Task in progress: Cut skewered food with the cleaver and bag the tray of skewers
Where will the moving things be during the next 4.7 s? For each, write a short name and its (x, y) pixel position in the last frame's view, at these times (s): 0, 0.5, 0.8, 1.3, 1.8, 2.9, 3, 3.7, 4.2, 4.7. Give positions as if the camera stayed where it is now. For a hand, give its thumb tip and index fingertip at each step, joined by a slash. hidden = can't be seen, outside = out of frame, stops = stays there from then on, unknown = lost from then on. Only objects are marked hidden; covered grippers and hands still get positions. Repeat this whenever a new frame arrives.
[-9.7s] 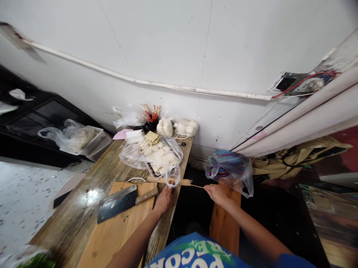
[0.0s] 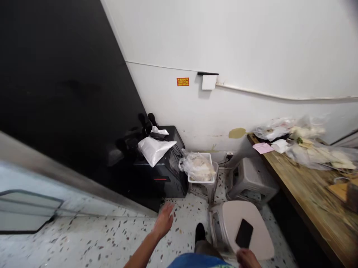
translucent plastic bag of pale food pieces: (197, 165) (195, 157) (195, 153) (193, 154) (193, 154) (193, 150) (193, 150) (198, 139) (212, 127) (224, 129)

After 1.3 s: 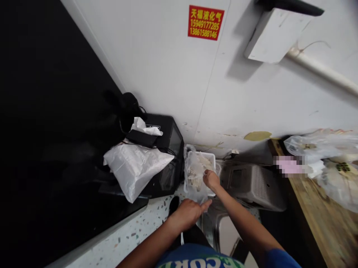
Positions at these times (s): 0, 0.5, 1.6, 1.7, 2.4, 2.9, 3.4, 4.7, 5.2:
translucent plastic bag of pale food pieces: (197, 177) (199, 180) (201, 179) (201, 177) (217, 171) (258, 168) (293, 189) (280, 191) (291, 221)
left hand: (198, 213)/(210, 202) (197, 218)/(209, 207) (202, 214)/(214, 208) (202, 212)/(214, 205) (222, 174)/(237, 170) (302, 173)/(356, 184) outside (346, 195)/outside (338, 203)/(338, 175)
right hand: (205, 178)/(204, 176) (220, 178)/(217, 173) (227, 176)/(223, 172) (227, 174)/(223, 170) (248, 145)/(240, 142) (343, 116)/(324, 110) outside outside (345, 180)/(324, 170)

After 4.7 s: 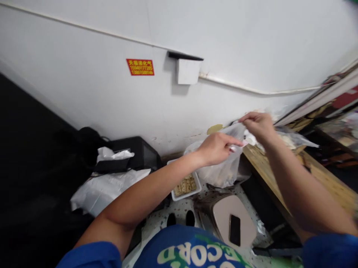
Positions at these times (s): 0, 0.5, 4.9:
translucent plastic bag of pale food pieces: (219, 162) (222, 175) hidden
left hand: (226, 149)/(242, 147) (227, 154)/(229, 142) (180, 190)/(176, 186)
right hand: (242, 123)/(236, 122) (233, 143)/(225, 141) unknown

